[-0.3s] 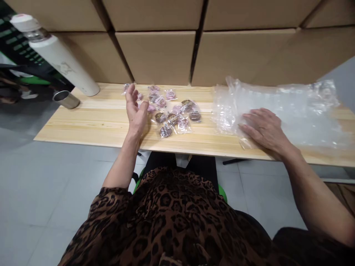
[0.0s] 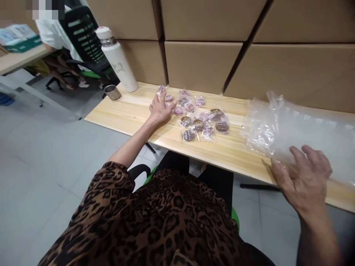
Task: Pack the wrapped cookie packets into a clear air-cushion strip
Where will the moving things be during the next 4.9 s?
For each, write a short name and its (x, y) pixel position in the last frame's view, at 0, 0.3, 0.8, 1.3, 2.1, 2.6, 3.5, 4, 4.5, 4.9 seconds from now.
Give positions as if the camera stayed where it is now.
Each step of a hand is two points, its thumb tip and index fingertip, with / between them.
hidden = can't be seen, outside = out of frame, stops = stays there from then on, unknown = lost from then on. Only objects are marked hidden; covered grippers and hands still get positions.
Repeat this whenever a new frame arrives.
clear air-cushion strip: (308, 137) (308, 137) (308, 137) (308, 137) (308, 137) (308, 137) (308, 137) (308, 137) (308, 137) outside
pink wrapped cookie packet: (161, 90) (161, 90) (161, 90) (161, 90) (161, 90) (161, 90) (163, 89) (198, 96) hidden hidden
brown wrapped cookie packet: (189, 135) (189, 135) (189, 135) (198, 133) (207, 129) (208, 133) (219, 120) stops
gold-brown wrapped cookie packet: (186, 121) (186, 121) (186, 121) (186, 121) (186, 121) (186, 121) (186, 121) (186, 121) (242, 126) (240, 126)
dark brown wrapped cookie packet: (222, 126) (222, 126) (222, 126) (241, 133) hidden hidden hidden (252, 121) (252, 124) (252, 121)
bunch of pink wrapped cookie packets: (192, 103) (198, 103) (235, 108) (228, 109) (238, 105) (236, 108) (237, 104) (237, 104) (246, 104) (241, 101)
right hand: (276, 163)/(295, 143) (276, 163)/(302, 146) (266, 162)/(296, 146) (202, 150)/(195, 141) (239, 109)/(232, 105) (247, 104)/(239, 101) (248, 109)/(241, 104) (272, 97)/(260, 99) (279, 134)/(306, 122) (304, 135)/(298, 136)

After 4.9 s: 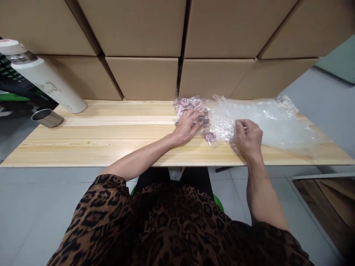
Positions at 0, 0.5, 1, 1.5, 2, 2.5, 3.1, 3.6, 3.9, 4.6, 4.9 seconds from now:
clear air-cushion strip: (261, 124) (211, 130) (141, 143) (131, 134) (124, 142) (139, 143) (154, 143) (139, 146) (131, 144) stops
pink wrapped cookie packet: (210, 137) (210, 137) (210, 137) (210, 137) (210, 137) (210, 137) (213, 137) (213, 134) (216, 130) (159, 143) (158, 144)
brown wrapped cookie packet: (180, 125) (180, 125) (180, 125) (180, 125) (180, 125) (180, 125) (180, 125) (180, 125) (180, 125) (181, 125) (185, 119)
left hand: (202, 122)/(205, 116) (206, 137)/(201, 115) (117, 147)/(103, 137) (106, 146)/(88, 127) (96, 151)/(70, 137) (93, 153)/(66, 142) (167, 155)/(164, 142) (163, 159)/(159, 143) (181, 167)/(180, 147) (160, 140)/(159, 144) (161, 139)/(160, 142)
right hand: (237, 122)/(235, 124) (197, 148)/(186, 138) (168, 163)/(164, 156) (166, 151)/(169, 129) (160, 162)/(160, 143) (180, 148)/(183, 139) (211, 144)/(209, 135) (215, 139)/(213, 135) (214, 137)/(214, 128) (182, 131)/(176, 125) (187, 121)/(185, 120)

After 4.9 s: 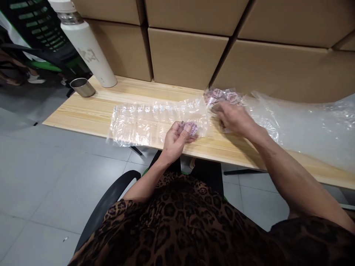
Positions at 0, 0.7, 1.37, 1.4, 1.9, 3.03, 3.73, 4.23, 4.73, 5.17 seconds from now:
clear air-cushion strip: (156, 123) (156, 123) (156, 123) (156, 123) (156, 123) (181, 123) (189, 129) (190, 128) (203, 133) (207, 131)
pink wrapped cookie packet: (190, 129) (200, 136) (200, 135) (200, 135) (197, 133) (232, 103) (251, 105) (202, 132) (297, 148) (261, 135)
brown wrapped cookie packet: (216, 109) (213, 140) (205, 142) (204, 142) (197, 135) (229, 105) (246, 110) (198, 134) (293, 147) (259, 136)
left hand: (194, 125)/(188, 128) (201, 128)/(201, 134) (208, 138)/(201, 129) (208, 138)/(201, 128) (188, 123)/(201, 129) (166, 121)/(158, 111) (187, 128)/(179, 117) (185, 130)/(181, 117) (187, 129)/(181, 118) (188, 129)/(181, 118)
right hand: (218, 113)/(216, 112) (216, 139)/(218, 139) (200, 138)/(200, 138) (200, 138)/(200, 139) (195, 139)/(194, 131) (223, 97)/(226, 101) (244, 107)/(241, 106) (198, 132)/(197, 128) (301, 146)/(293, 143) (269, 129)/(269, 129)

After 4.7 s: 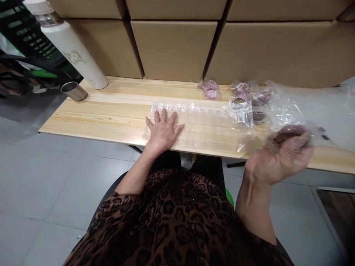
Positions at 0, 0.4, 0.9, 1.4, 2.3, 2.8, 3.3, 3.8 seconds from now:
clear air-cushion strip: (200, 127) (203, 125) (197, 125) (198, 125) (199, 135) (186, 131) (189, 131) (197, 129)
pink wrapped cookie packet: (294, 136) (258, 124) (201, 113) (186, 114) (186, 114) (185, 122) (184, 121) (196, 120)
brown wrapped cookie packet: (288, 136) (256, 126) (200, 114) (185, 115) (185, 115) hidden hidden hidden
left hand: (182, 125)/(175, 114) (183, 125)/(175, 114) (153, 115)/(146, 112) (157, 116)/(155, 121) (179, 107)/(179, 104) (180, 110)/(181, 112) (186, 111)/(180, 110) (189, 107)/(189, 106)
right hand: (299, 133)/(289, 131) (267, 118)/(266, 118) (195, 103)/(198, 106) (179, 109)/(191, 111) (176, 104)/(185, 112) (175, 108)/(184, 115) (202, 101)/(201, 101) unknown

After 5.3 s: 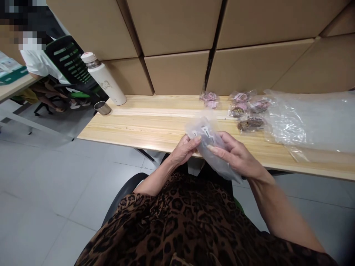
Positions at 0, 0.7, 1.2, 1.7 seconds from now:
clear air-cushion strip: (212, 148) (202, 131) (185, 113) (207, 132)
pink wrapped cookie packet: (210, 142) (200, 130) (184, 113) (206, 136)
left hand: (204, 137)/(208, 132) (204, 120)/(198, 119) (188, 104)/(180, 100) (205, 135)/(208, 129)
right hand: (208, 147)/(204, 137) (204, 146)/(204, 140) (209, 142)/(214, 131) (209, 131)/(202, 129)

